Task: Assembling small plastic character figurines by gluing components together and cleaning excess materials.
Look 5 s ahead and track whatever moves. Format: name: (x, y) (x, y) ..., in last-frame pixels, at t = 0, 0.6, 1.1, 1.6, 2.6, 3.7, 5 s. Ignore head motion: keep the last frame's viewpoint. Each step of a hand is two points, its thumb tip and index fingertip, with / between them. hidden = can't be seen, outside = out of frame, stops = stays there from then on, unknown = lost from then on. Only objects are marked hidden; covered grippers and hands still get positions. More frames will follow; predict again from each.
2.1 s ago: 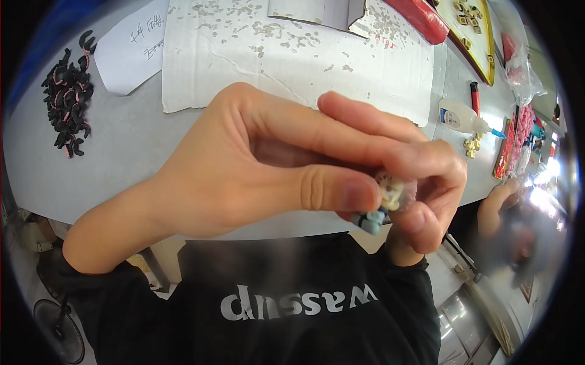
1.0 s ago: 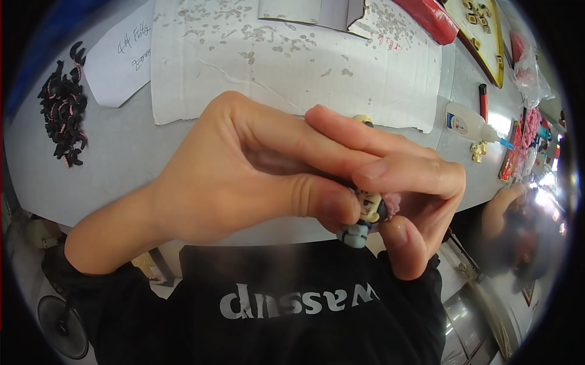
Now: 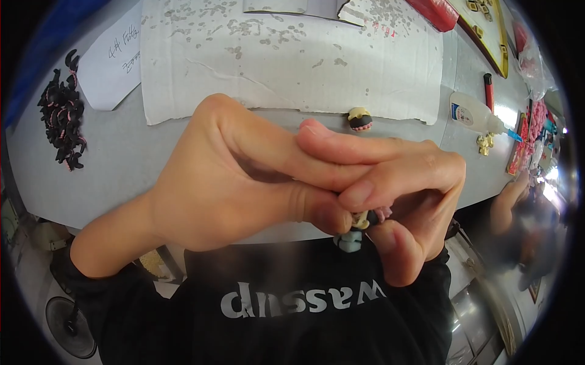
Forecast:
pink-haired character figurine: (360, 224) (356, 209) (341, 215) (333, 215) (340, 221) (336, 218) (331, 212)
crumpled white tissue: hidden hidden (452, 154) (452, 154) (452, 154) (452, 154) (425, 200)
left hand: (365, 216)/(348, 199) (341, 214)/(348, 184) (318, 224)/(346, 187) (318, 236)/(340, 191) (330, 229)/(337, 198) (324, 233)/(336, 194) (315, 220)/(347, 189)
right hand: (379, 231)/(355, 197) (386, 235)/(360, 178) (363, 218)/(341, 193) (353, 222)/(331, 192) (361, 225)/(338, 210) (358, 217)/(332, 205) (396, 209)/(421, 197)

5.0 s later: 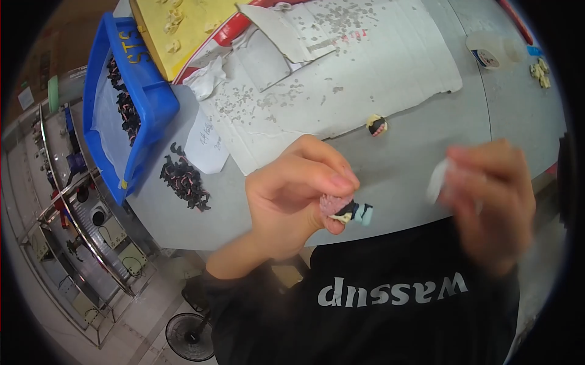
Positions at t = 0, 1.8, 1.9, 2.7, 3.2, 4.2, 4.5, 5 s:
pink-haired character figurine: (346, 210) (319, 185) (322, 179) (372, 192) (332, 174) (336, 182) (349, 188) (362, 173)
crumpled white tissue: (440, 182) (338, 232) (340, 227) (415, 224) (384, 193) (361, 212) (360, 229) (390, 203)
left hand: (348, 216)/(339, 193) (330, 193)/(326, 168) (333, 193)/(327, 165) (367, 204)/(367, 176) (327, 208)/(330, 162) (338, 221)/(323, 159) (349, 221)/(332, 176) (357, 205)/(345, 166)
right hand: (445, 192)/(448, 177) (358, 224)/(342, 218) (359, 224)/(345, 218) (404, 227)/(400, 208) (404, 192)/(374, 129) (369, 204)/(377, 202) (361, 225)/(373, 173) (382, 187)/(373, 149)

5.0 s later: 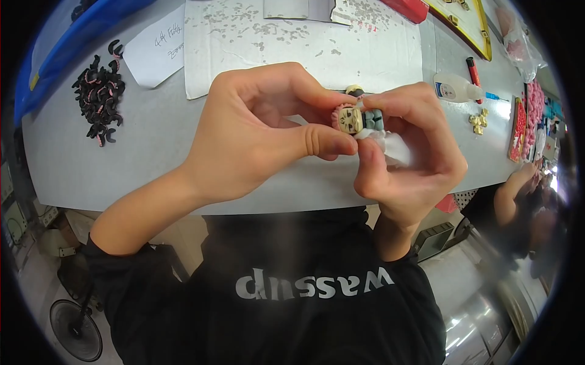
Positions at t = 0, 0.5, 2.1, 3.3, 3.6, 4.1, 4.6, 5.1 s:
pink-haired character figurine: (356, 120) (360, 116) (368, 159) (372, 167) (366, 176) (363, 157) (369, 164) (364, 164)
crumpled white tissue: (389, 147) (403, 136) (405, 139) (396, 155) stops
left hand: (343, 150)/(340, 109) (357, 131)/(346, 118) (341, 147)/(371, 126) (354, 189)/(376, 135) (349, 181)/(371, 150) (323, 151)/(357, 130) (312, 147)/(363, 138) (313, 148)/(342, 156)
right hand: (366, 141)/(378, 100) (380, 131)/(383, 99) (395, 155)/(381, 128) (398, 172)/(384, 141) (392, 176)/(383, 148) (380, 163)/(364, 127) (385, 167)/(367, 125) (385, 174)/(373, 126)

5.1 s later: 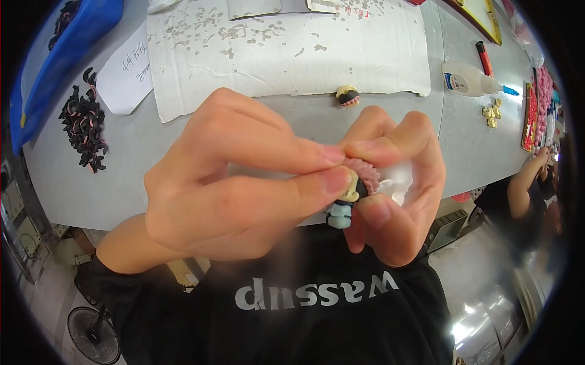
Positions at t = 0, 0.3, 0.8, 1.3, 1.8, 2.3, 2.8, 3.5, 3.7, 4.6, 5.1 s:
pink-haired character figurine: (351, 192) (343, 193) (343, 197) (304, 125) (263, 116) (290, 164) (270, 178) (306, 190) (303, 189) (308, 203) (284, 203)
crumpled white tissue: (396, 183) (390, 180) (391, 183) (375, 143) (376, 152) (360, 181) (400, 181) (409, 163) (400, 188) (352, 169) (350, 186)
left hand: (296, 167)/(321, 186) (291, 165)/(315, 191) (291, 171)/(314, 196) (287, 139)/(304, 106) (265, 156)/(276, 73) (286, 202)/(324, 129) (258, 191)/(260, 146) (300, 195)/(323, 171) (303, 197)/(323, 170) (305, 208)/(317, 175) (279, 209)/(297, 175)
right hand: (373, 210)/(364, 140) (365, 222)/(359, 154) (358, 233)/(364, 165) (326, 139)/(335, 99) (322, 148)/(317, 105) (307, 200)/(321, 153) (380, 185)/(383, 161) (420, 170)/(417, 130) (388, 182)/(398, 161) (355, 215)/(367, 193) (320, 181)/(322, 145)

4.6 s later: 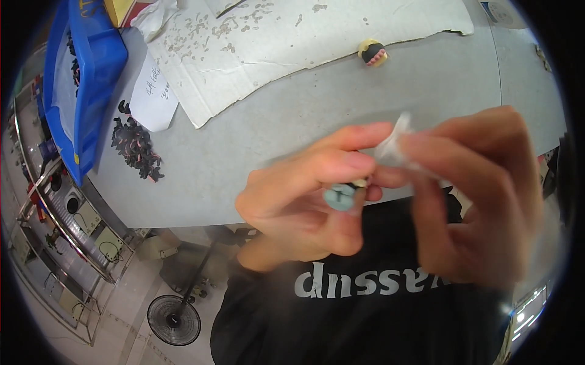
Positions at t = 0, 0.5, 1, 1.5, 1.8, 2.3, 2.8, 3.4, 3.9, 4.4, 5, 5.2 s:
pink-haired character figurine: (348, 191) (324, 191) (312, 166) (315, 175) (330, 171) (341, 169) (335, 166) (349, 181) (358, 178) (365, 191) (366, 191) (356, 216)
crumpled white tissue: (397, 146) (377, 177) (420, 168) (404, 175) (405, 177) (374, 156) (423, 131) (386, 144) (446, 171) (418, 184) (447, 166) (471, 179)
left hand: (346, 196)/(355, 158) (323, 197)/(333, 160) (306, 197)/(313, 147) (316, 196)/(317, 153) (340, 184)/(353, 151) (349, 188)/(351, 145) (340, 180)/(340, 127) (357, 202)/(351, 133) (376, 224)/(334, 162) (342, 183)/(328, 177) (354, 183)/(329, 177) (367, 195)/(320, 201)
right hand: (408, 200)/(411, 179) (349, 170)/(319, 134) (441, 193)/(441, 148) (420, 209)/(414, 152) (414, 212)/(405, 189) (407, 172)/(381, 154) (451, 160)/(454, 143) (442, 156)/(436, 146) (455, 190)/(461, 184) (427, 217)/(439, 182) (459, 190)/(462, 166) (451, 192)/(445, 183)

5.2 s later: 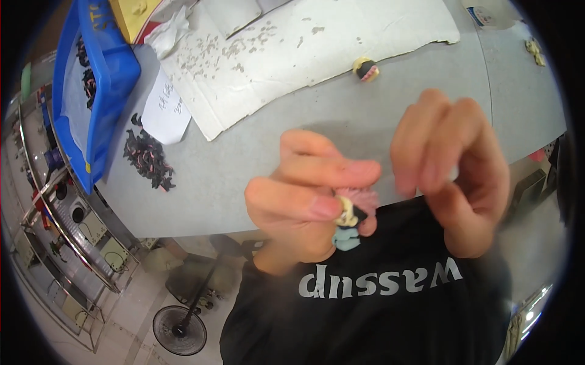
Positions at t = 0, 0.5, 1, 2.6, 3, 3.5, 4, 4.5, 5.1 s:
pink-haired character figurine: (352, 215) (369, 222) (378, 226) (357, 198) (362, 207) (358, 190) (353, 141) (342, 164) (339, 167)
crumpled white tissue: (453, 173) (422, 179) (428, 182) (417, 184) (429, 191) (426, 185) (425, 157) (453, 127) (412, 176)
left hand: (362, 197)/(319, 202) (372, 204)/(323, 228) (371, 208)/(342, 239) (365, 184)/(339, 194) (361, 216)/(341, 187) (355, 214)/(351, 155) (356, 165)/(352, 100) (333, 188)/(349, 116) (339, 176)/(367, 132)
right hand: (435, 187)/(429, 179) (391, 237)/(382, 180) (395, 246)/(397, 195) (382, 220)/(393, 172) (390, 220)/(399, 182) (389, 215)/(413, 172) (380, 162)/(402, 139) (449, 151)/(458, 81) (437, 194)/(464, 177)

